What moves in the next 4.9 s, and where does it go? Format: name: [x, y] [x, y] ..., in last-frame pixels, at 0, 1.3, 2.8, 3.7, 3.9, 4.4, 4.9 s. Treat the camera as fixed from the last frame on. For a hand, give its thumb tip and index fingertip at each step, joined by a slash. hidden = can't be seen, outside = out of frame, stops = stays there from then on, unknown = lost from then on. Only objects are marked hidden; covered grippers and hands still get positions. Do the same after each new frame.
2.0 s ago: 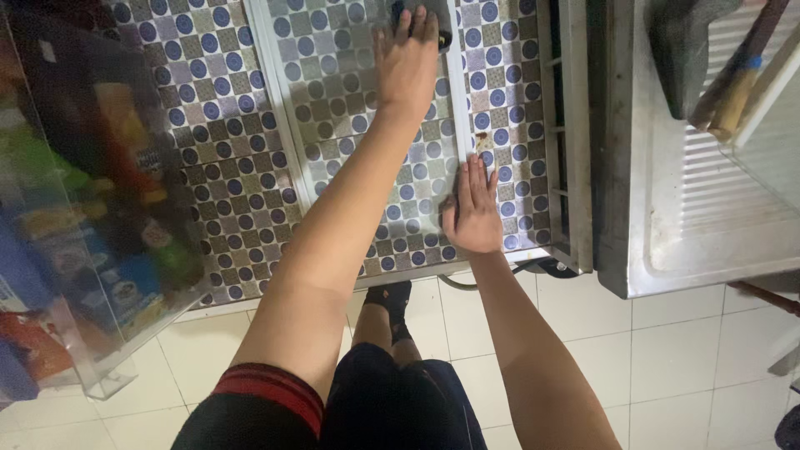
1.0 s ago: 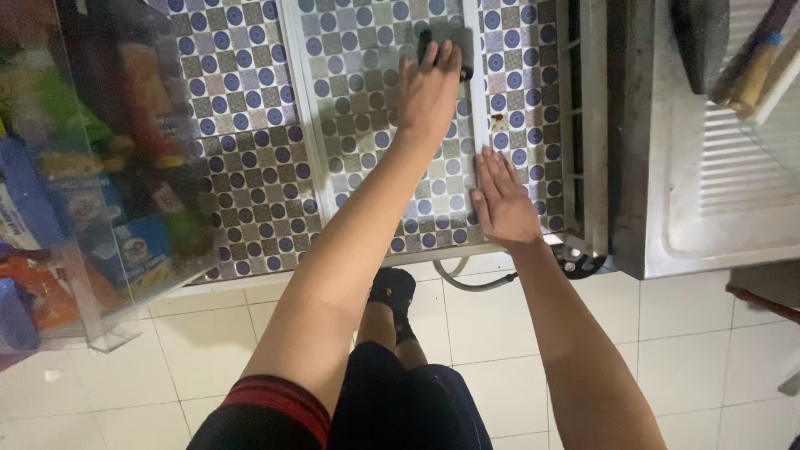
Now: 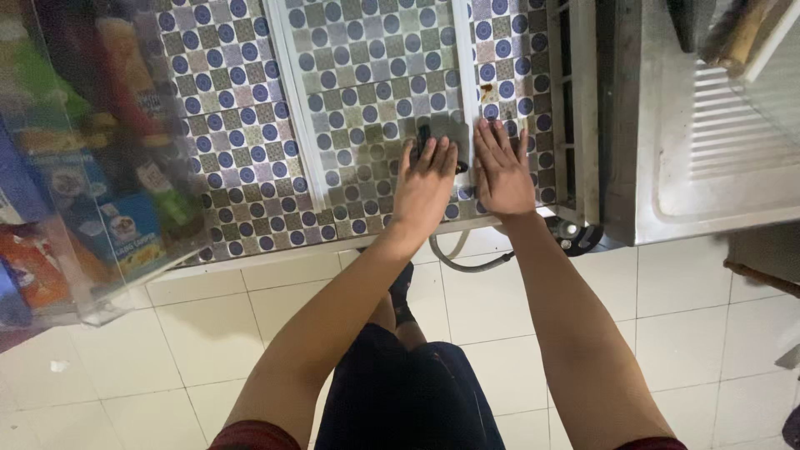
dark cleaning cloth: [441, 141] [448, 183] [228, 138] stops
glass shelf with white edges: [378, 75] [378, 75] [398, 55] [400, 68] [398, 71] [399, 68] [380, 49]
left hand: [442, 175]/[451, 145] [455, 209]/[459, 183] [308, 181]/[286, 148] [349, 188]/[322, 169] [346, 183]/[329, 172] [349, 182]/[331, 170] [338, 118]/[301, 108]
right hand: [480, 161]/[477, 128] [487, 167]/[485, 131] [486, 149]/[489, 133] [469, 142]/[501, 156] [459, 148]/[486, 160] [475, 136]/[490, 154] [438, 143]/[446, 170]

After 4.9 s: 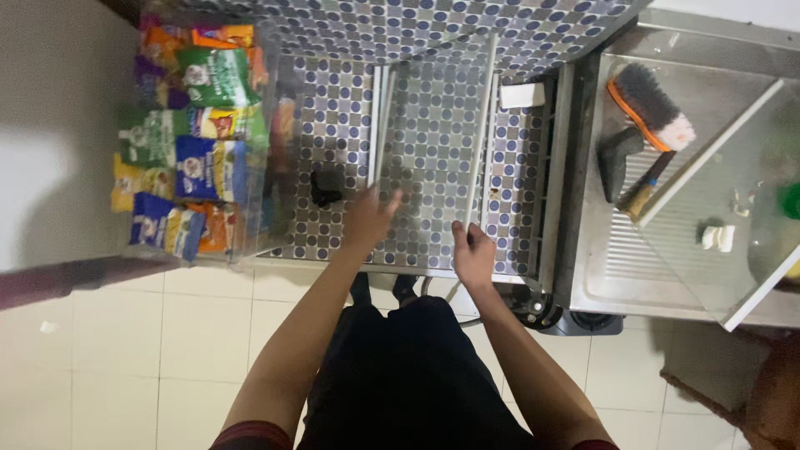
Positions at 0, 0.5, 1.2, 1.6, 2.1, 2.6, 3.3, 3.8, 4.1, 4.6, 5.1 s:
dark cleaning cloth: [326, 185] [326, 185] [326, 185] [326, 185] [326, 185] [307, 172] [309, 165] [352, 126] [355, 80] [355, 103] [354, 124]
glass shelf with white edges: [432, 153] [387, 139] [404, 168] [407, 157] [410, 157] [409, 160] [416, 160] stops
left hand: [403, 194]/[379, 179] [382, 181]/[372, 177] [353, 179]/[352, 184] [356, 168]/[360, 173] [356, 172]/[351, 174] [332, 203]/[320, 160] [323, 185]/[313, 163] [346, 151]/[352, 123] [354, 98]/[356, 69] [360, 126]/[358, 99] [353, 146]/[354, 123]
right hand: [457, 223]/[458, 239] [356, 245]/[366, 239] [458, 222]/[467, 216] [447, 220]/[455, 209] [446, 214]/[446, 213] [437, 229]/[454, 207] [424, 238]/[425, 214] [430, 222]/[434, 201] stops

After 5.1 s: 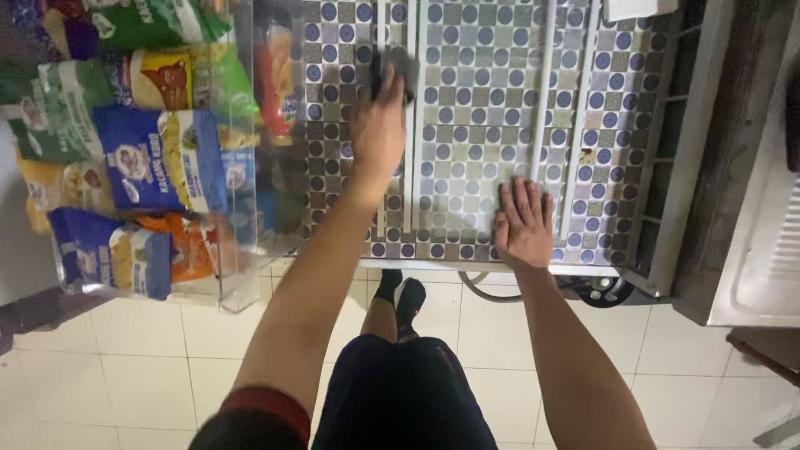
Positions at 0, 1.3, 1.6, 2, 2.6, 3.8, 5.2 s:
dark cleaning cloth: [394, 75] [394, 211] [405, 233] [414, 175] [411, 111] outside [418, 90]
left hand: [393, 107]/[394, 73] [400, 248]/[397, 221] [408, 263]/[408, 241] [421, 207]/[417, 180] [426, 138]/[419, 106] [423, 17]/outside [419, 118]/[422, 90]

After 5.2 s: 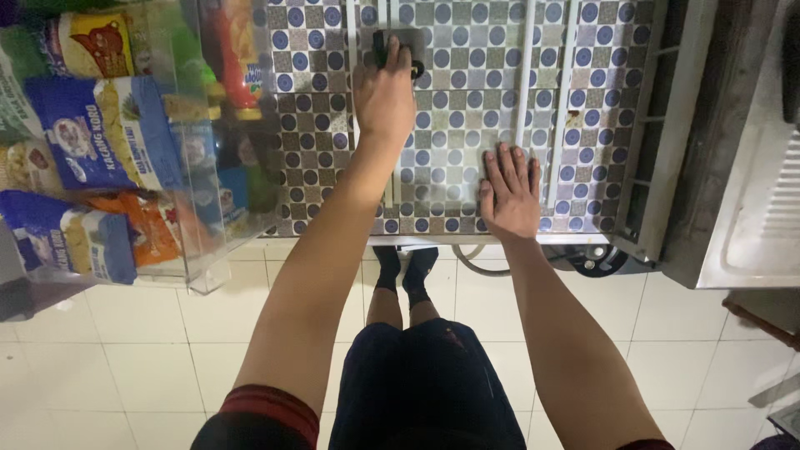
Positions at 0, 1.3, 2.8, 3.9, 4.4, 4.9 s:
dark cleaning cloth: [398, 54] [430, 205] [423, 76] outside [474, 44] [467, 141]
left hand: [400, 82]/[401, 52] [432, 230]/[431, 207] [428, 103]/[431, 71] outside [471, 69]/[480, 33] [463, 170]/[472, 137]
right hand: [488, 185]/[489, 155] [487, 187]/[488, 158] [485, 184]/[486, 154] [485, 184]/[487, 155] [487, 184]/[488, 153] [494, 186]/[509, 153]

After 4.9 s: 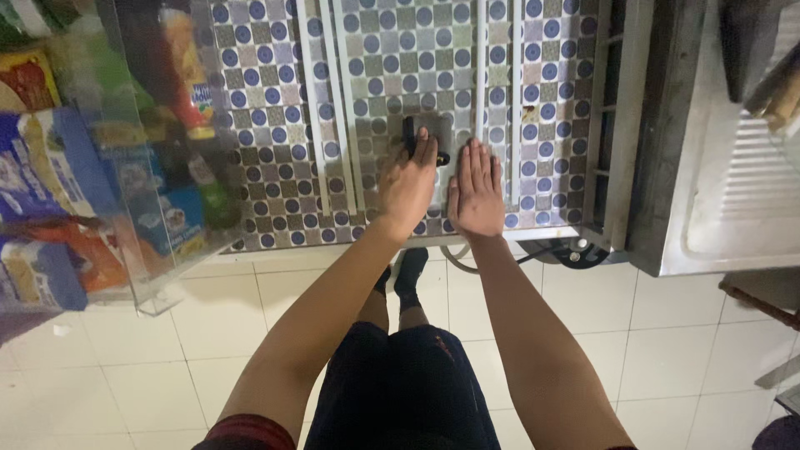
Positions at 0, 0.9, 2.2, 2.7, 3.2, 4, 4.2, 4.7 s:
dark cleaning cloth: [426, 139] [436, 207] outside [410, 23] [265, 54] stops
glass shelf with white edges: [398, 94] [398, 94] [398, 94] [398, 94] [398, 94] [402, 77] [406, 104] [352, 269]
left hand: [423, 167]/[428, 135] [432, 235]/[438, 208] outside [399, 62]/[414, 25] [336, 135]/[295, 107] [327, 140]/[340, 139] [311, 209]/[325, 211] [221, 408]/[250, 407]
right hand: [456, 181]/[468, 147] [482, 194]/[486, 166] [489, 185]/[489, 160] [489, 189]/[490, 161] [490, 183]/[489, 159] [499, 173]/[507, 155] [519, 183]/[514, 164] [447, 348]/[418, 342]

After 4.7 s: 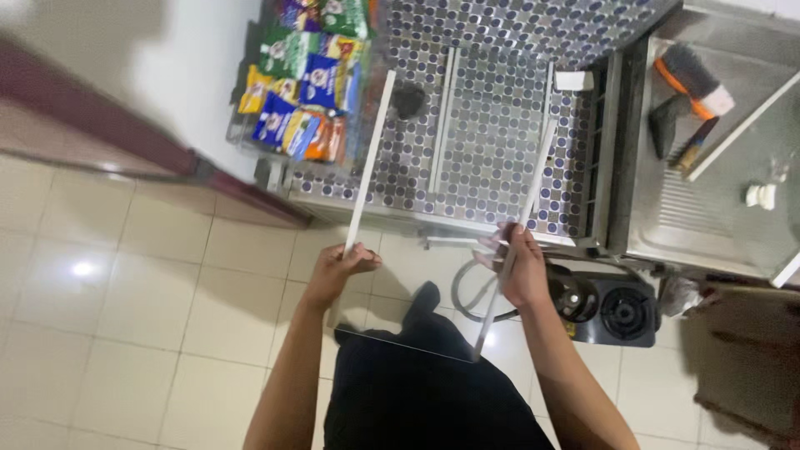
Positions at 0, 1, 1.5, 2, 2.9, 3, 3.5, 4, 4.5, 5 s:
glass shelf with white edges: [440, 219] [139, 258] [80, 255] [8, 245] [44, 215] [58, 219] [148, 230] [198, 263] [253, 270] [245, 256]
maroon lower refrigerator door: [244, 200] [244, 200] [244, 200] [247, 233] [289, 174] [291, 189] [292, 230] [337, 234] stops
left hand: [360, 249]/[371, 261] outside/[23, 304] outside outside outside outside [53, 252]/[87, 244] [116, 279]/[148, 267] [188, 299]/[201, 279] [104, 260]/[138, 249]
right hand: [522, 228]/[503, 227] [155, 224]/[145, 231] [89, 202]/[105, 196] [145, 186]/[165, 155] [214, 203]/[224, 177] [217, 233]/[231, 212] [247, 313]/[291, 313] [327, 333]/[338, 320] [276, 322]/[289, 317] [296, 282]/[300, 273]

